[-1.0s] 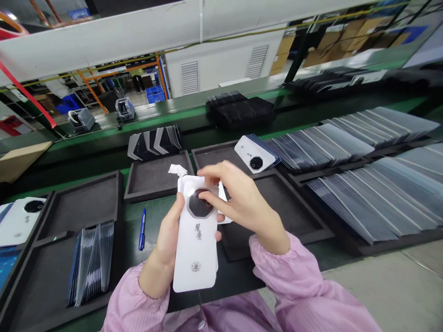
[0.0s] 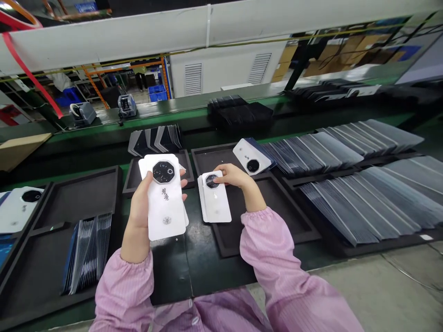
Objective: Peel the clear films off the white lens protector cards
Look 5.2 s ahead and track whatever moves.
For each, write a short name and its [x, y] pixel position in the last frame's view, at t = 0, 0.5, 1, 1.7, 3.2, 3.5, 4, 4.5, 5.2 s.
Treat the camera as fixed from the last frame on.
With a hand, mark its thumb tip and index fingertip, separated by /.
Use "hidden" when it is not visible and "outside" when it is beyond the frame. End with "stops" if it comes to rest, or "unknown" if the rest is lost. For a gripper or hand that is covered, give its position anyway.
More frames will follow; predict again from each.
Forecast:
stack of white phone back panels: [163, 197] [177, 208] [178, 215] [173, 218] [177, 223] [176, 223] [178, 207] [186, 201] [199, 212]
white phone back panel: [165, 196] [179, 208] [179, 215] [174, 220] [177, 225] [176, 225] [181, 207] [193, 202] [200, 212]
clear lens film: hidden hidden [192, 190] [237, 180] [235, 147] [231, 147] [217, 161] [219, 161] [204, 181]
left hand: [155, 171]/[173, 166] [176, 181]/[195, 183] [187, 198]/[198, 184] [156, 188]/[195, 183] [155, 191]/[201, 188] [156, 190]/[202, 190] [167, 187]/[190, 182] [170, 180]/[189, 174] [184, 180]/[210, 187]
right hand: [213, 182]/[215, 176] [203, 170]/[202, 168] [196, 189]/[202, 192] [247, 164]/[260, 167] [237, 152]/[237, 155] [233, 159]/[236, 154] [229, 159]/[229, 150] [222, 174]/[223, 148] [209, 174]/[217, 154]

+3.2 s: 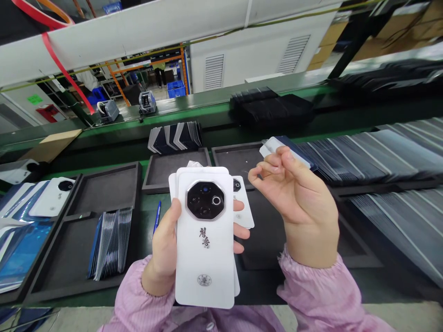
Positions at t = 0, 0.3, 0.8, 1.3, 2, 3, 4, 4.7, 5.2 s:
stack of white phone back panels: [203, 234] [203, 234] [200, 212] [208, 205] [223, 219] [215, 206] [199, 199] [206, 215] [201, 211]
white phone back panel: [205, 239] [205, 240] [213, 215] [225, 211] [229, 221] [222, 209] [241, 206] stops
clear lens film: [275, 148] [268, 147] [252, 164] [256, 165] [233, 187] [218, 181] hidden hidden hidden
clear lens film: hidden hidden hidden hidden hidden hidden hidden [222, 189] [244, 200]
left hand: [179, 195]/[230, 194] [181, 194]/[232, 198] [189, 189]/[214, 185] [192, 182]/[212, 175] [207, 182]/[237, 192] [208, 179]/[225, 181] [189, 177]/[209, 170] [214, 194]/[227, 193] [179, 177]/[220, 189]
right hand: [277, 154]/[276, 157] [271, 162]/[275, 157] [270, 163]/[267, 151] [262, 182]/[260, 149] [241, 180]/[250, 155] [220, 185]/[227, 162] [233, 169]/[235, 161] [226, 183]/[233, 187] [244, 189]/[249, 195]

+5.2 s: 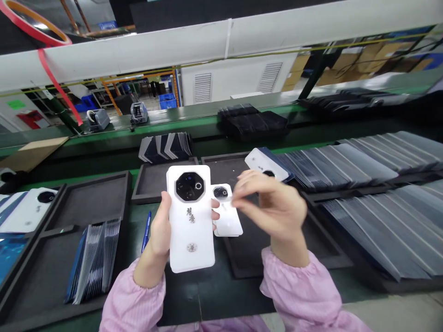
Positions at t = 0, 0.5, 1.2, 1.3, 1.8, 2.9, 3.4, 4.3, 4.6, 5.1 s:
stack of white phone back panels: [190, 219] [192, 231] [190, 233] [191, 235] [193, 241] [192, 247] [192, 248] [192, 251] [190, 244] [206, 229]
clear lens film: [229, 207] [242, 160] [235, 165] [232, 167] [231, 169] [231, 170] [231, 170] [230, 171] [250, 161] [237, 250]
left hand: [169, 186]/[208, 197] [165, 203]/[216, 207] [163, 201]/[215, 205] [162, 201]/[216, 208] [163, 204]/[219, 215] [161, 212]/[223, 223] [159, 213]/[223, 225] [158, 213]/[222, 226] [158, 212]/[215, 214] [188, 207]/[221, 220]
right hand: [229, 197]/[234, 201] [250, 163]/[255, 161] [243, 166]/[248, 163] [242, 167]/[247, 164] [240, 169]/[245, 166] [239, 172]/[245, 167] [239, 171]/[245, 168] [237, 173]/[243, 168] [255, 169]/[262, 163] [248, 220]/[255, 216]

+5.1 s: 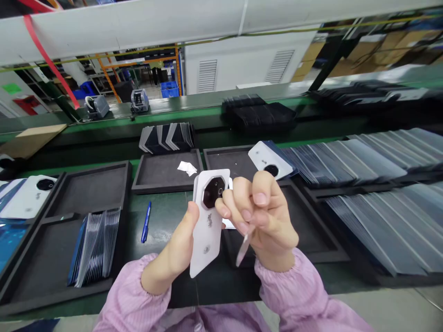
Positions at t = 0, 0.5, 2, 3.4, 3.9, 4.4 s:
stack of white phone back panels: [208, 222] [205, 244] [223, 260] stops
clear lens film: [244, 247] [379, 175] [327, 196] [321, 194] stops
left hand: [190, 199]/[224, 213] [173, 200]/[238, 220] [184, 221]/[255, 248] [182, 219]/[250, 233] [183, 221]/[251, 237] [182, 222]/[254, 246]
right hand: [258, 215]/[265, 211] [349, 180]/[355, 170] [305, 186]/[301, 184] [302, 187]/[299, 183] [300, 187]/[300, 182] [297, 188]/[301, 181]

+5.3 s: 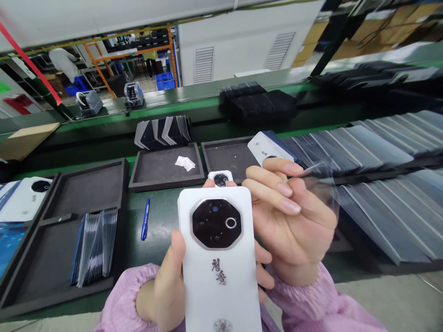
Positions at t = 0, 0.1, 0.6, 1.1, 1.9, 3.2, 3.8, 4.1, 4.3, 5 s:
stack of white phone back panels: [218, 269] [219, 270] [219, 270] [220, 271] [220, 270] [219, 270] [215, 253] [221, 239] [221, 236] [223, 284]
clear lens film: [319, 186] [319, 185] [320, 185] [319, 182] [312, 179] [309, 176] [326, 170] [340, 222] [405, 253] hidden
left hand: [174, 227]/[259, 261] [175, 227]/[259, 262] [173, 225]/[258, 263] [175, 227]/[260, 262] [176, 226]/[258, 238] [174, 228]/[257, 257] [182, 215]/[242, 224] [209, 209]/[244, 224] [211, 205]/[243, 219] [185, 227]/[258, 259]
right hand: [300, 182]/[302, 178] [302, 182]/[301, 178] [302, 181]/[304, 179] [297, 182]/[300, 178] [292, 182]/[298, 175] [292, 183]/[296, 176] [317, 182]/[340, 184] [332, 222]/[352, 211] [379, 224]/[399, 213] unknown

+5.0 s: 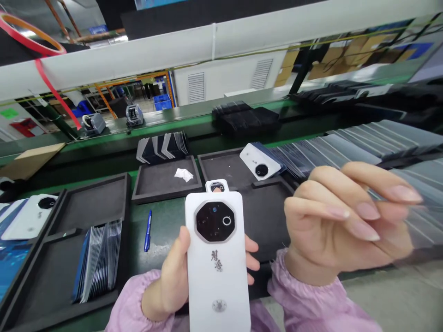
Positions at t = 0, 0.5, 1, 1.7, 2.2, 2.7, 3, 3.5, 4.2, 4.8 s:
stack of white phone back panels: [217, 261] [216, 248] [204, 225] [193, 251] [205, 265] [203, 260] [203, 261] [203, 266] [208, 242] [203, 235]
clear lens film: [419, 231] [389, 166] [307, 167] [345, 169] [340, 172] [341, 171] [341, 171] [341, 169] [243, 304] [200, 304]
left hand: [187, 220]/[244, 241] [194, 203]/[226, 196] [183, 191]/[216, 195] [152, 213]/[185, 183] [167, 215]/[201, 189] [165, 218]/[199, 189] [165, 217]/[200, 189] [166, 212]/[201, 190] [181, 208]/[201, 186] [175, 204]/[196, 184]
right hand: [388, 211]/[402, 201] [332, 183]/[345, 173] [286, 179]/[295, 171] [312, 181]/[329, 167] [310, 182]/[329, 171] [311, 182]/[330, 171] [312, 182]/[329, 171] [308, 183]/[326, 170] [262, 250]/[285, 248] [217, 275]/[229, 296]

